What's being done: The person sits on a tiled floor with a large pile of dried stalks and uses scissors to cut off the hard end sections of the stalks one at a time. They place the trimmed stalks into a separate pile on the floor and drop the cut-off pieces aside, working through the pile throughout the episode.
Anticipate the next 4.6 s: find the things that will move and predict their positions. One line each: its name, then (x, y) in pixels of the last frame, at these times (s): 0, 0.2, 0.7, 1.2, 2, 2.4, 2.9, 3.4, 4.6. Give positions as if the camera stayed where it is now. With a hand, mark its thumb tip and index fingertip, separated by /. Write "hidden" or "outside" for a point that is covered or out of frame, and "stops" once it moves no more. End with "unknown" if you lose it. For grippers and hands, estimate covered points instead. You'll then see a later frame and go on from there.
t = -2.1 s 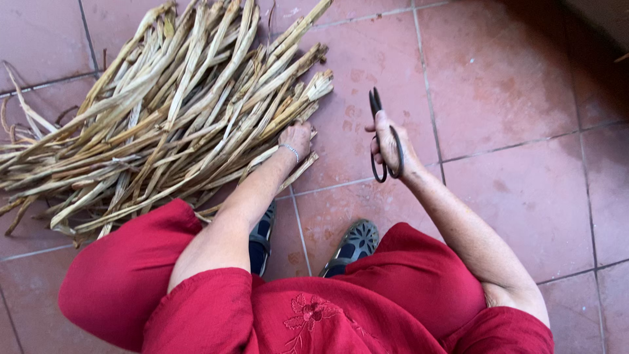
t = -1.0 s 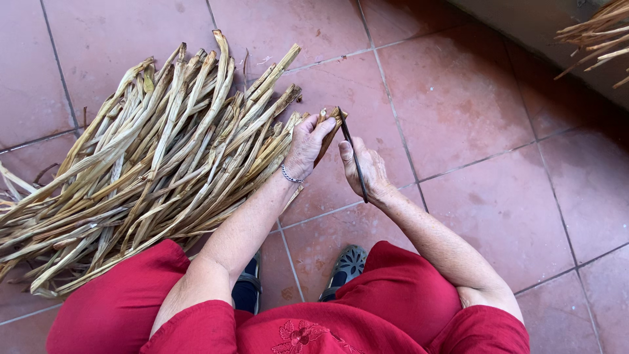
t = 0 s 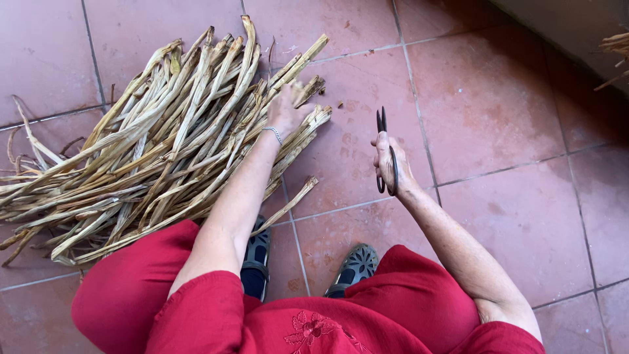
black metal scissors: (385, 151) (383, 156) (423, 119) (394, 128) (380, 145) (390, 134) (378, 178) (387, 181) (387, 181)
bunch of dried stalks: (258, 152) (253, 149) (324, 159) (339, 160) (336, 157) (337, 159) (317, 155) (329, 160) (332, 70)
left hand: (315, 105)/(294, 93) (284, 109)/(281, 102) (352, 143)/(355, 138) (372, 117)/(374, 111) (364, 111)/(361, 114) (366, 115)/(367, 112) (356, 110)/(367, 95) (376, 116)/(379, 109) (366, 76)/(376, 64)
right hand: (382, 135)/(374, 146) (379, 140)/(370, 150) (400, 112)/(410, 106) (367, 133)/(379, 116) (369, 134)/(373, 132) (385, 124)/(380, 130) (374, 181)/(377, 173) (392, 126)/(389, 125) (434, 112)/(431, 103)

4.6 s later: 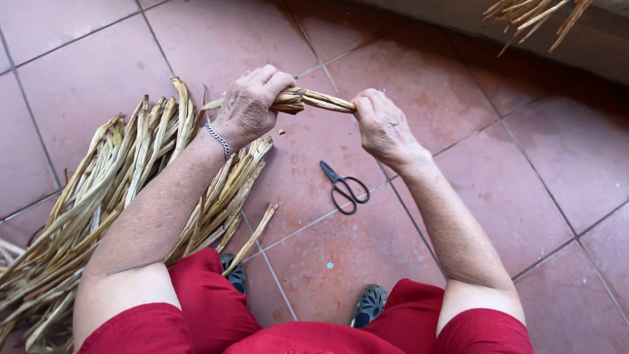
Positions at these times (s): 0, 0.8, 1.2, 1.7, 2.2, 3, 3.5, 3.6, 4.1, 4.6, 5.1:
bunch of dried stalks: (255, 101) (235, 174) (213, 165) (262, 180) (280, 186) (287, 180) (252, 168) (243, 167) (256, 174) (259, 150) (266, 171)
left hand: (287, 99)/(291, 86) (277, 121)/(270, 107) (262, 116)/(261, 112) (307, 124)/(301, 104) (321, 140)/(327, 119) (318, 117)/(322, 118) (287, 129)/(293, 123) (283, 125)/(287, 122) (292, 130)/(300, 112) (297, 134)/(293, 133) (288, 121)/(291, 119)
right hand: (361, 113)/(355, 107) (317, 129)/(313, 121) (314, 115)/(310, 126) (318, 117)/(313, 114) (332, 131)/(330, 129) (329, 125)/(324, 132) (379, 98)/(375, 86) (368, 122)/(367, 84) (333, 126)/(326, 116) (343, 114)/(341, 114) (338, 124)/(336, 120)

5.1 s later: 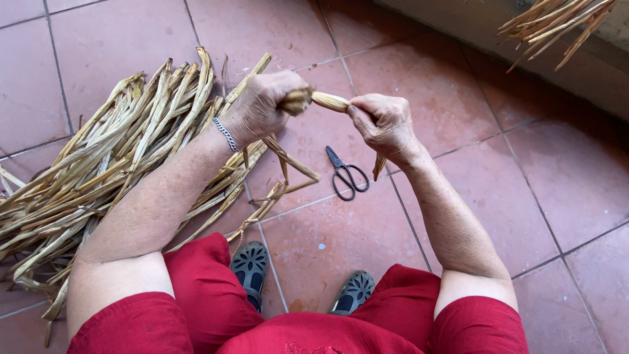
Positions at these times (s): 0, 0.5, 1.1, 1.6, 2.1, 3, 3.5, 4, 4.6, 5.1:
bunch of dried stalks: (275, 143) (291, 163) (301, 168) (268, 136) (313, 152) (396, 71) (348, 109) (288, 149) (266, 161) (249, 169)
left hand: (303, 98)/(307, 95) (330, 124)/(340, 95) (325, 118)/(330, 108) (291, 91)/(299, 83) (343, 110)/(353, 84) (307, 131)/(303, 116) (323, 83)/(338, 95) (279, 47)/(285, 54) (311, 99)/(312, 86) (304, 112)/(301, 108)
right hand: (350, 107)/(349, 104) (351, 105)/(350, 107) (340, 111)/(339, 109) (390, 99)/(390, 86) (349, 107)/(347, 91) (540, 31)/(534, 30) (373, 128)/(382, 120) (312, 274)/(310, 264) (353, 181)/(357, 168) (344, 183)/(346, 170)

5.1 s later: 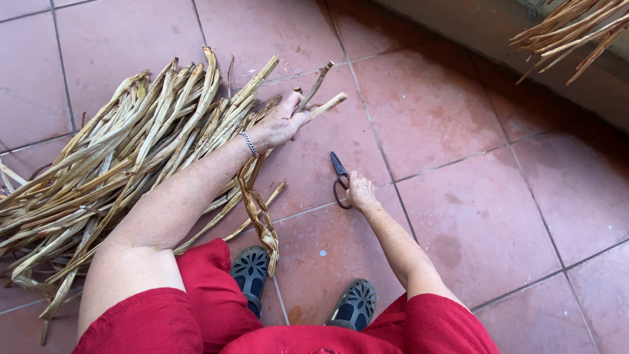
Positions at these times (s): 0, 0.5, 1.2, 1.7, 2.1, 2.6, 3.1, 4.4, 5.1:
black metal scissors: (342, 180) (351, 173) (327, 144) (352, 139) (348, 148) (338, 157) (358, 149) (362, 142) (342, 159)
bunch of dried stalks: (252, 172) (250, 177) (249, 181) (261, 173) (262, 149) (258, 146) (249, 145) (242, 171) (250, 158)
left hand: (310, 116)/(307, 112) (303, 111)/(305, 107) (309, 114)/(310, 103) (311, 113)/(313, 111) (280, 73)/(282, 76) (268, 71)/(273, 70) (264, 73)/(268, 77) (291, 112)/(290, 106) (273, 89)/(276, 93)
right hand: (346, 187)/(349, 174) (343, 171)/(356, 165) (336, 126)/(312, 138) (361, 125)/(338, 131) (369, 130)/(333, 140) (360, 141)/(325, 143) (373, 131)/(347, 141) (361, 123)/(349, 138) (360, 139)/(326, 149)

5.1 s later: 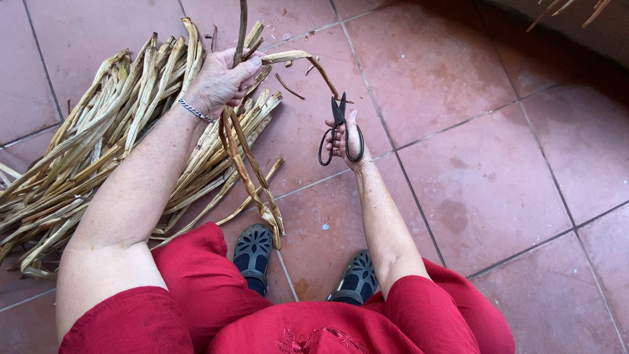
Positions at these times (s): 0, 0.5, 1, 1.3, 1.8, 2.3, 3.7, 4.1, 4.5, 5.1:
black metal scissors: (340, 131) (342, 136) (331, 161) (331, 161) (331, 161) (331, 161) (312, 129) stops
bunch of dried stalks: (233, 133) (232, 137) (269, 134) (341, 118) (485, 159) (451, 166) (454, 173) stops
bunch of dried stalks: (247, 203) (247, 203) (247, 203) (247, 203) (247, 203) (241, 204) (262, 150) (261, 149) (262, 151) (262, 155)
left hand: (260, 59)/(263, 64) (256, 57)/(257, 48) (291, 53)/(296, 47) (336, 82)/(324, 48) (273, 129)/(274, 109) (269, 192)/(255, 175) (299, 97)/(298, 98) (297, 95)/(296, 100) (294, 96)/(294, 100) (301, 103)/(301, 109)
right hand: (358, 108)/(324, 122) (331, 125)/(341, 126) (294, 146)/(297, 108) (336, 89)/(335, 90) (540, 150)/(534, 155) (456, 153)/(474, 154) (304, 129)/(310, 111) (298, 132)/(308, 113) (296, 136)/(308, 116) (303, 127)/(303, 124)

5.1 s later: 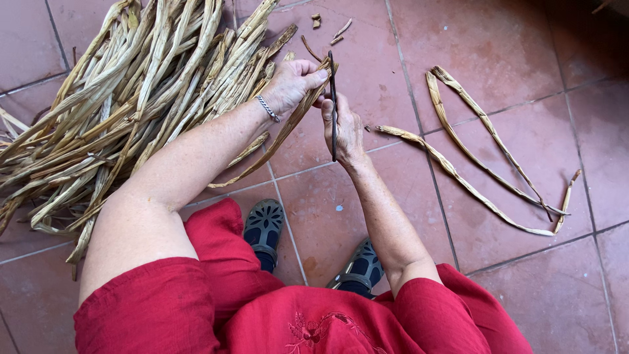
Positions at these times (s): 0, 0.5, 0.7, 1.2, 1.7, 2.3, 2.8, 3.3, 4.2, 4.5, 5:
black metal scissors: (333, 106) (354, 105) (345, 113) (327, 121) (355, 91) (326, 108) (327, 110) (346, 105) (335, 134) (325, 123) (323, 113)
bunch of dried stalks: (285, 133) (214, 127) (218, 137) (249, 120) (274, 136) (263, 129) (268, 134) (247, 106) (234, 119) (246, 124) (253, 131)
left hand: (325, 72)/(324, 79) (276, 64)/(256, 49) (273, 95)/(264, 85) (301, 87)/(296, 81) (322, 93)/(318, 101) (313, 70)/(311, 72) (316, 79)/(310, 87) (283, 49)/(281, 45) (280, 71)/(267, 67) (302, 67)/(300, 62) (314, 77)/(312, 79)
right hand: (326, 100)/(325, 96) (358, 92)/(343, 104) (348, 99)/(334, 110) (322, 114)/(318, 121) (332, 92)/(342, 79) (318, 98)/(320, 92) (320, 99)/(323, 104) (348, 86)/(334, 100) (335, 115)/(323, 128) (321, 106)/(314, 117) (315, 98)/(318, 105)

